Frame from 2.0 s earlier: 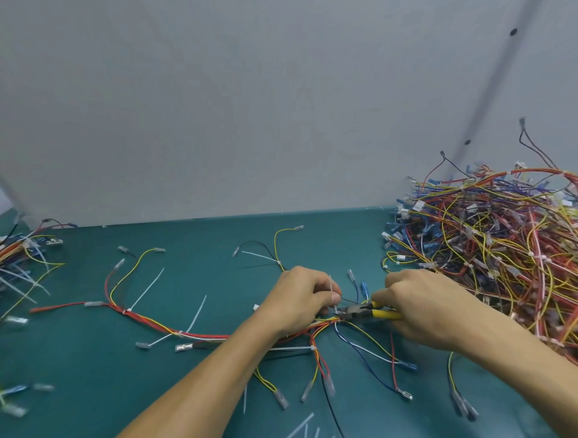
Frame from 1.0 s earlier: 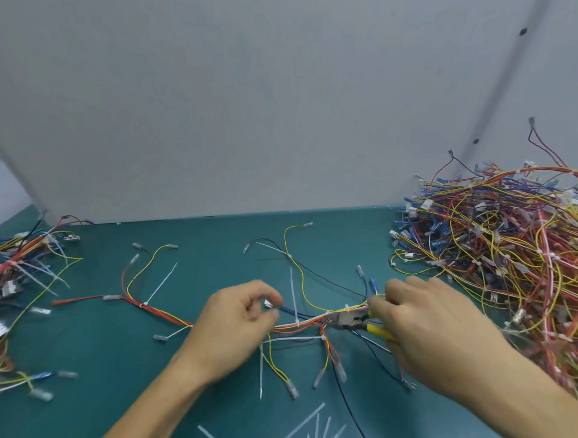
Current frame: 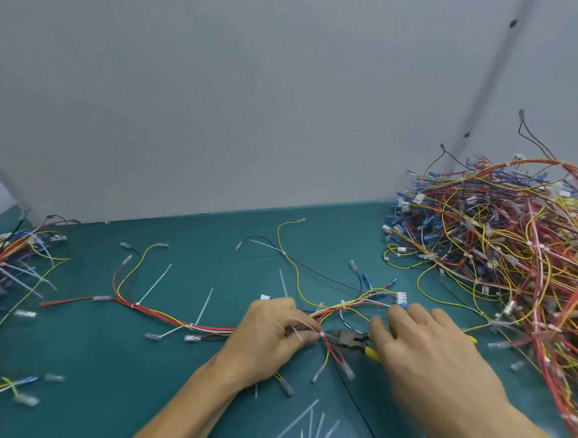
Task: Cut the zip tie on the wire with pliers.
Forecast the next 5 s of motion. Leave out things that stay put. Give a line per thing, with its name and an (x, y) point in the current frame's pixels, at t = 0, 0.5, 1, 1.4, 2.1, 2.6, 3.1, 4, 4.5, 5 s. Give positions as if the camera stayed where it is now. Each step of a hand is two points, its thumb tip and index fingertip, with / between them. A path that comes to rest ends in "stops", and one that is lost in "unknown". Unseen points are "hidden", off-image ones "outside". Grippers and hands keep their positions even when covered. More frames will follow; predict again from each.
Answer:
yellow-handled cutting pliers: (364, 347) (358, 343) (343, 307) (332, 306) (327, 312) (326, 295) (292, 321) (295, 319) (303, 324) (301, 323)
multicolored wire harness: (269, 329) (268, 330) (258, 329) (258, 329) (258, 329) (258, 329) (256, 331) (265, 332) (257, 327) (255, 326)
bunch of white zip tie tails: (298, 331) (295, 326) (252, 256) (281, 280) (282, 286) (246, 257) (247, 352) (242, 339) (245, 297) (244, 297)
left hand: (320, 330)/(325, 330) (316, 325)/(322, 325) (254, 274)/(272, 279) (293, 291)/(294, 295) (291, 292)/(291, 298) (253, 266)/(255, 276) (239, 352)/(255, 350) (261, 335)/(266, 334) (255, 308)/(254, 319) (255, 309)/(255, 321)
right hand: (409, 341)/(399, 346) (407, 348)/(395, 349) (364, 310)/(366, 302) (344, 299)/(349, 299) (343, 302)/(343, 303) (335, 293)/(333, 288) (297, 316)/(299, 312) (310, 322)/(304, 320) (296, 318)/(304, 310) (317, 329)/(326, 322)

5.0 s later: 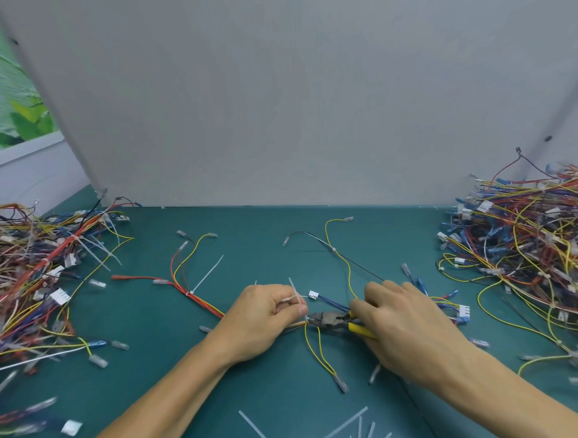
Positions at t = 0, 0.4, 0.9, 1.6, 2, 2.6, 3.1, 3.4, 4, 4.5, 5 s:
yellow-handled cutting pliers: (349, 325) (346, 324) (345, 325) (342, 335) (324, 353) (327, 360) (317, 349) (316, 350) (319, 353) (311, 343) (255, 332)
multicolored wire harness: (305, 322) (305, 322) (303, 324) (341, 347) (334, 355) stops
bunch of white zip tie tails: (294, 292) (294, 291) (292, 288) (257, 286) (280, 290) (273, 315) (267, 315) (268, 316) (203, 256) (223, 283) (209, 282)
left hand: (304, 305)/(303, 317) (304, 305)/(302, 317) (303, 300)/(298, 315) (264, 296)/(255, 309) (288, 294)/(263, 315) (282, 327)/(275, 337) (279, 327)/(274, 337) (279, 328)/(275, 338) (219, 261)/(229, 273) (232, 299)/(223, 308) (228, 292)/(216, 303)
right hand: (365, 333)/(377, 328) (364, 321)/(373, 319) (365, 342)/(375, 329) (335, 346)/(346, 336) (340, 341)/(338, 339) (344, 355)/(345, 355) (337, 341)/(344, 346) (338, 342)/(343, 344) (335, 343)/(332, 344) (326, 338)/(330, 337) (275, 335)/(280, 335)

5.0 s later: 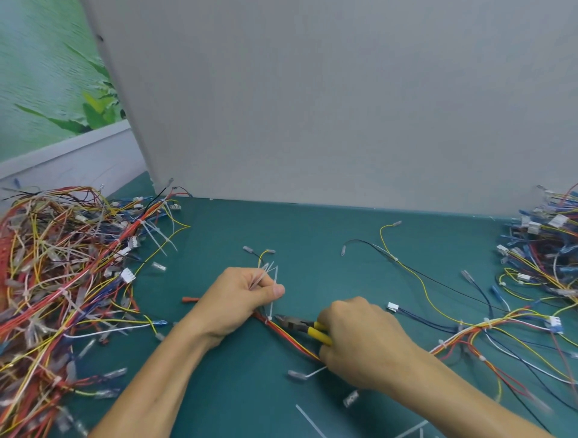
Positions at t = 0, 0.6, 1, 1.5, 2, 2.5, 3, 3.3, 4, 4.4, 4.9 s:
yellow-handled cutting pliers: (310, 329) (311, 329) (308, 329) (303, 327) (307, 322) (404, 320) (398, 328) (396, 330) (399, 332) (413, 334) (425, 276)
multicolored wire harness: (388, 363) (388, 363) (388, 363) (388, 363) (388, 363) (412, 360) (405, 364) (403, 365) (407, 367) (412, 372) (409, 373)
bunch of white zip tie tails: (264, 275) (263, 275) (263, 274) (262, 274) (263, 271) (425, 408) hidden hidden hidden hidden hidden
single white zip tie tail: (384, 251) (384, 251) (384, 251) (384, 251) (384, 251) (384, 251) (384, 251) (390, 247) (374, 238) (353, 247) (354, 247)
left hand: (281, 287)/(270, 296) (282, 287)/(269, 296) (282, 288)/(270, 297) (282, 287)/(269, 297) (280, 279)/(269, 295) (413, 395)/(401, 401) (376, 245)/(382, 236) (389, 253)/(398, 231) (374, 262)/(379, 263) (364, 274)/(364, 268) (362, 263)/(364, 272)
right hand: (330, 335)/(334, 335) (331, 334)/(336, 334) (327, 335)/(332, 334) (326, 334)/(329, 334) (327, 324)/(329, 325) (418, 331)/(423, 333) (414, 333)/(421, 332) (412, 334)/(408, 328) (411, 336)/(408, 331) (430, 341)/(444, 341) (431, 282)/(451, 289)

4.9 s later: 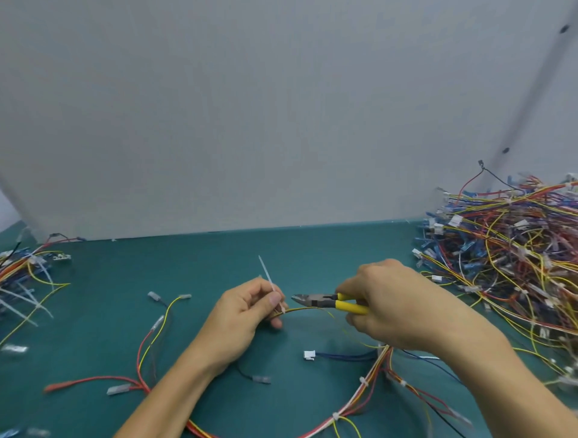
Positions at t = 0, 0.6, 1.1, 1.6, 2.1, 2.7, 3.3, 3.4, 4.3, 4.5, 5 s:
yellow-handled cutting pliers: (337, 303) (325, 307) (323, 311) (321, 313) (357, 269) (396, 306) (389, 283) (416, 251) (384, 240) (394, 241) (408, 235)
multicolored wire harness: (336, 416) (335, 417) (336, 417) (336, 416) (335, 418) (336, 413) (335, 404) (325, 358) (303, 333) (309, 317) (294, 289)
single white zip tie tail: (269, 278) (270, 280) (271, 280) (272, 282) (281, 269) hidden hidden hidden hidden hidden hidden
left hand: (279, 294)/(282, 305) (276, 291)/(280, 298) (276, 292)/(282, 300) (278, 295)/(280, 303) (283, 284)/(285, 294) (235, 416)/(222, 430) (201, 341)/(193, 373) (188, 287)/(192, 305) (231, 265)/(233, 250) (229, 263)/(230, 247) (190, 251)/(183, 238)
right hand: (345, 307)/(361, 316) (330, 303)/(329, 300) (337, 310)/(335, 310) (338, 306)/(333, 306) (351, 280)/(357, 273) (394, 320)/(410, 322) (387, 304)/(395, 300) (387, 265)/(396, 259) (347, 239)/(355, 236) (358, 235)/(367, 233) (366, 229)/(379, 228)

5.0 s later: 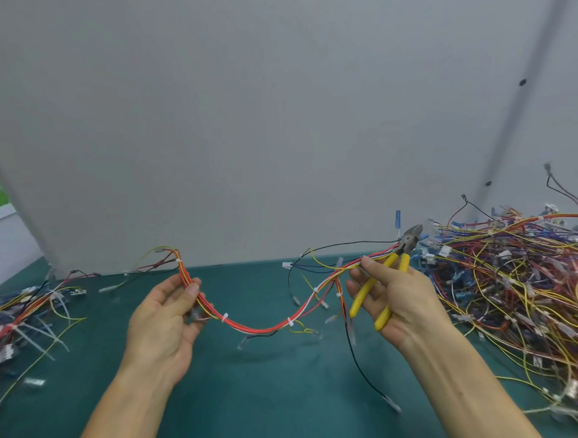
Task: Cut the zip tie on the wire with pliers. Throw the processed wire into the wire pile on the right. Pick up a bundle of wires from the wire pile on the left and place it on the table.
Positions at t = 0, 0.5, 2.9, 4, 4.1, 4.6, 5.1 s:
yellow-handled cutting pliers: (394, 268) (389, 264) (504, 237) (342, 370) (340, 374) (340, 374) (344, 368)
multicolored wire harness: (291, 321) (293, 336) outside hidden hidden hidden hidden
multicolored wire harness: (14, 326) (14, 326) (14, 326) (14, 326) outside outside (87, 189)
left hand: (197, 286)/(192, 274) (200, 283)/(204, 273) (310, 396)/(319, 371) (113, 311)/(103, 299) (45, 318)/(22, 305) (4, 240)/(14, 257) (189, 95)/(201, 111)
right hand: (357, 263)/(367, 262) (355, 261)/(363, 259) (506, 250)/(508, 239) (331, 367)/(351, 361) (336, 360)/(344, 358) (336, 360)/(343, 361) (339, 399)/(341, 356)

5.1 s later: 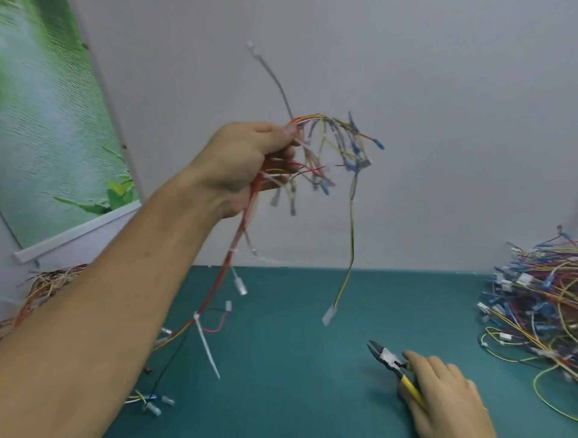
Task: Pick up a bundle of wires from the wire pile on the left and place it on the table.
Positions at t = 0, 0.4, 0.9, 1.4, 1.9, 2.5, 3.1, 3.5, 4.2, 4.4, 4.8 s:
yellow-handled cutting pliers: (405, 378) (490, 351) (431, 320) (471, 305) (499, 290) (534, 379) (528, 360) (456, 370) (454, 343) (456, 345) (531, 361)
multicolored wire harness: (251, 203) (344, 360) (370, 413) (375, 362) (379, 320) (367, 405) (363, 405) (367, 412) (352, 402) (353, 396) (350, 394)
left hand: (295, 131)/(304, 143) (388, 306)/(387, 321) (423, 372)/(404, 376) (318, 389)/(334, 404) (273, 241)/(275, 248) (275, 330)/(275, 338) (264, 333)/(221, 304) (275, 334)/(270, 345) (268, 332)/(272, 326) (263, 327)/(266, 323) (256, 327)/(257, 326)
right hand: (398, 407)/(401, 366) (458, 329)/(465, 358) (396, 314)/(412, 336) (433, 292)/(441, 291) (453, 287)/(455, 271) (527, 422)/(523, 395) (487, 370)/(507, 387) (428, 380)/(472, 388) (429, 363)/(430, 343) (425, 359)/(431, 346) (505, 394)/(508, 369)

